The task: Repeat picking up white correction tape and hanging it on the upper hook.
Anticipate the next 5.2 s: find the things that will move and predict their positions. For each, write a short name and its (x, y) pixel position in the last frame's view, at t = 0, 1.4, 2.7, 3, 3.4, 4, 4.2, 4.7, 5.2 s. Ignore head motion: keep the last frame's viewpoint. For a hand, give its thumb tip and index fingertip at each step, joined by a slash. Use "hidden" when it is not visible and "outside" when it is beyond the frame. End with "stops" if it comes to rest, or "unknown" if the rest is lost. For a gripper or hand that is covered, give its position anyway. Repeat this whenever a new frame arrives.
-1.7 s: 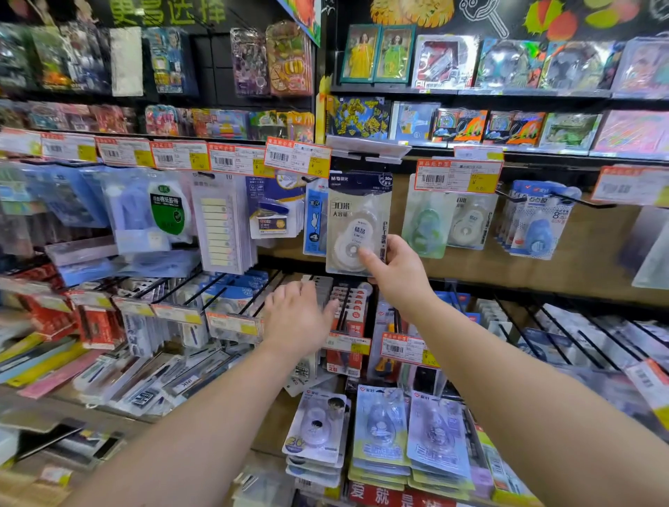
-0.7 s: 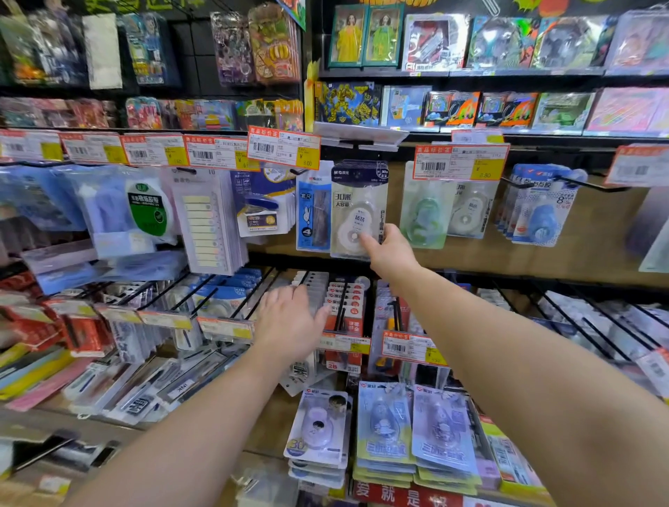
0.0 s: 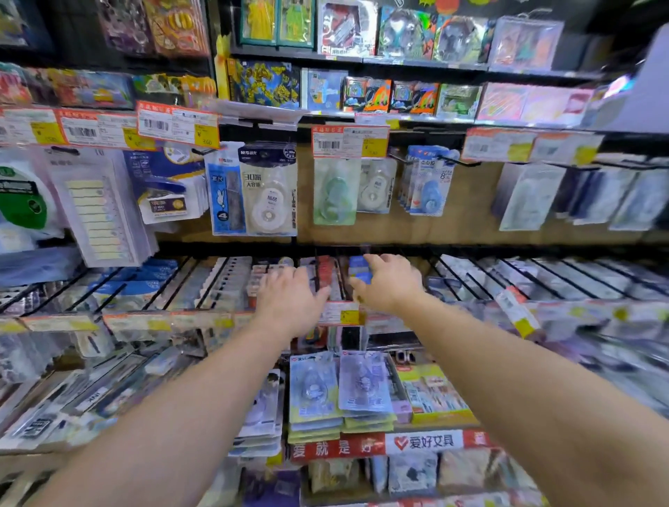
white correction tape pack: hidden outside outside outside outside (647, 465) (588, 500) (440, 423) (352, 270)
white correction tape pack: hidden hidden (625, 385) (631, 387) (639, 377) (575, 480) outside (344, 497) (246, 297)
left hand: (327, 286)/(301, 275) outside (645, 388)/(600, 394) (648, 392)/(614, 394) (654, 384)/(618, 386) outside outside outside (265, 323)/(231, 336)
right hand: (349, 275)/(366, 254) outside outside outside outside (629, 485)/(626, 472) outside/(553, 493) (433, 447)/(407, 421) (346, 293)/(334, 278)

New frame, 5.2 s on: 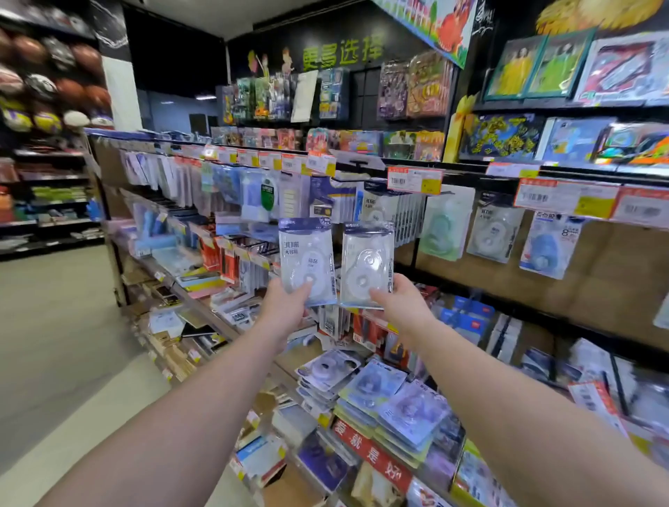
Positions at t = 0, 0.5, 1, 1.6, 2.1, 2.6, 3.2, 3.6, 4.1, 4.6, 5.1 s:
white correction tape pack: (367, 266) (353, 227) (341, 207) (331, 207) (342, 207) (350, 206) (334, 197) (334, 197) hidden hidden hidden
white correction tape pack: (307, 261) (307, 236) (313, 232) (320, 233) (321, 236) (321, 237) (328, 238) (344, 236) (362, 216) (362, 214) (375, 216)
left hand: (308, 279)/(295, 282) (304, 244)/(293, 252) (309, 238)/(307, 246) (314, 239)/(313, 247) (317, 241)/(315, 247) (316, 244)/(316, 248) (322, 244)/(321, 249) (338, 243)/(340, 248) (331, 248)/(329, 246) (340, 266)/(335, 250) (346, 270)/(341, 260)
right hand: (372, 289)/(373, 277) (358, 248)/(371, 239) (355, 236)/(364, 229) (357, 239)/(369, 231) (370, 237)/(381, 236) (373, 233)/(392, 239) (377, 246)/(381, 254) (342, 248)/(348, 251) (354, 233)/(365, 237) (357, 232)/(361, 236) (363, 232)/(380, 239)

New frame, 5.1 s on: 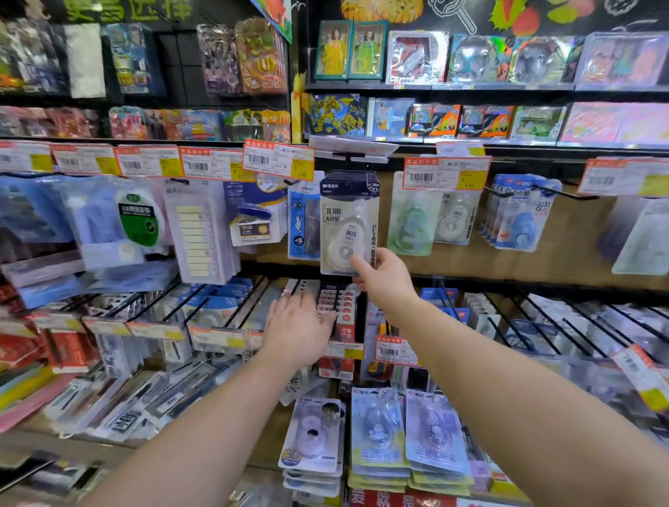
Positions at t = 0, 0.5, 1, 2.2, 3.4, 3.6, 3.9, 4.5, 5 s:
white correction tape pack: hidden hidden hidden outside outside outside outside outside (520, 452)
white correction tape pack: hidden hidden hidden outside outside outside outside outside (411, 505)
left hand: (332, 308)/(308, 293) (380, 318)/(353, 304) outside outside outside outside outside outside outside
right hand: (349, 251)/(359, 253) (404, 299)/(415, 287) outside outside outside outside outside outside (515, 479)/(487, 454)

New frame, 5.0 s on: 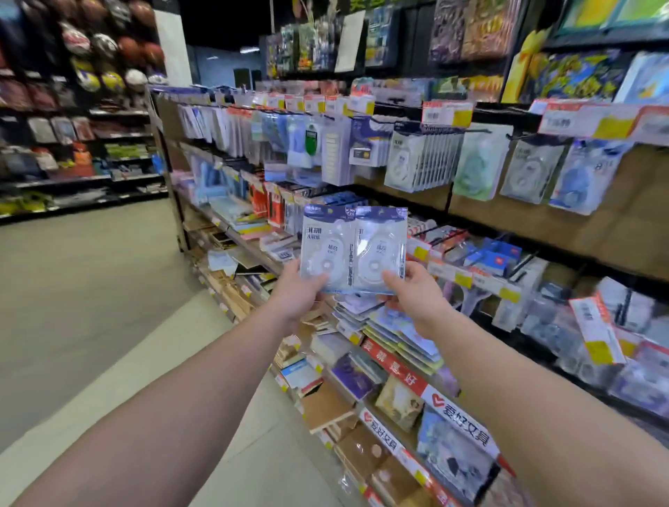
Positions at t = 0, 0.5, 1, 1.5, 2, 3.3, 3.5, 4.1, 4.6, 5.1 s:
white correction tape pack: (379, 249) (389, 182) (388, 152) (387, 150) (393, 151) (375, 135) (375, 135) hidden hidden hidden
white correction tape pack: (327, 248) (345, 187) (351, 160) (351, 162) (351, 170) (372, 167) (379, 162) (393, 152) (403, 157) (403, 155)
left hand: (326, 275)/(320, 265) (338, 196)/(330, 198) (342, 170)/(346, 175) (340, 170)/(345, 174) (341, 178)/(346, 181) (362, 178)/(369, 180) (368, 179)/(372, 174) (380, 168)/(385, 159) (388, 176)/(390, 169) (388, 195)/(381, 193)
right hand: (381, 270)/(385, 269) (391, 196)/(399, 197) (388, 168)/(408, 169) (391, 169)/(410, 170) (400, 174)/(412, 177) (370, 181)/(375, 187) (373, 186)/(381, 187) (386, 178)/(390, 176) (395, 180)/(409, 186) (397, 197)/(421, 201)

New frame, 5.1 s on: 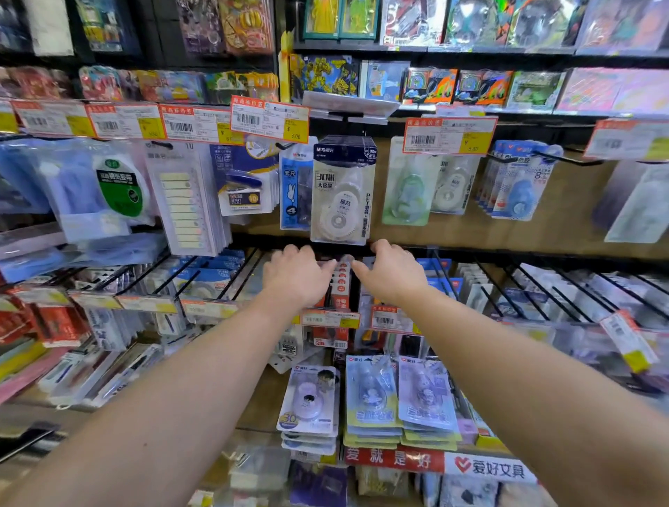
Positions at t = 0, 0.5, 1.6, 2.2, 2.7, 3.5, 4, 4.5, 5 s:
white correction tape pack: hidden hidden outside outside outside outside outside outside (471, 402)
white correction tape pack: hidden hidden outside outside outside outside outside outside (411, 476)
left hand: (333, 257)/(305, 253) (432, 296)/(394, 290) outside outside outside outside outside outside outside
right hand: (351, 258)/(374, 251) (444, 301)/(465, 283) outside outside outside outside outside outside (495, 428)/(470, 408)

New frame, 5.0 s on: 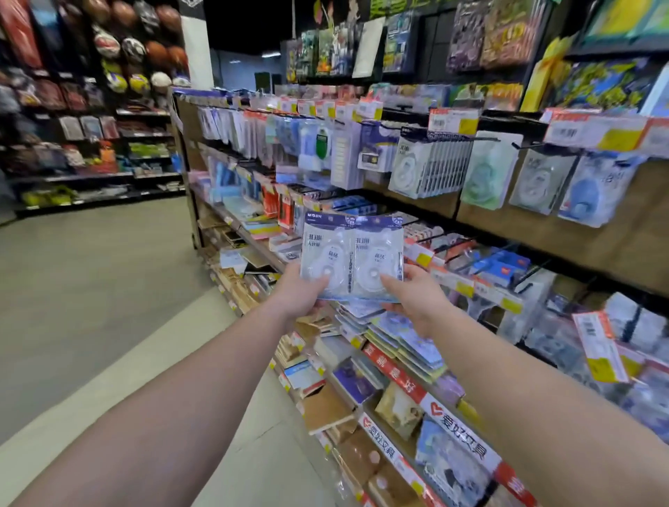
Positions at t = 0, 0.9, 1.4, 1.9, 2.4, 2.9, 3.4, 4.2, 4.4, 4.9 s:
white correction tape pack: (377, 258) (397, 177) (399, 161) (405, 160) (407, 160) (403, 143) hidden hidden hidden hidden
white correction tape pack: (326, 256) (356, 174) (361, 175) (364, 175) (364, 177) (383, 168) (399, 159) (406, 162) stops
left hand: (328, 271)/(319, 266) (347, 178)/(347, 190) (349, 177)/(354, 186) (352, 177)/(357, 187) (354, 179)/(359, 189) (371, 172)/(376, 181) (381, 167)/(384, 169) (385, 169)/(390, 170) (388, 175)/(393, 168) (388, 204)/(381, 203)
right hand: (379, 273)/(382, 269) (394, 188)/(406, 189) (394, 170)/(413, 172) (401, 173)/(421, 174) (402, 177)/(423, 194) (376, 176)/(381, 184) (394, 169)/(404, 181) (402, 173)/(417, 185) (404, 173)/(424, 183) (395, 210)/(420, 214)

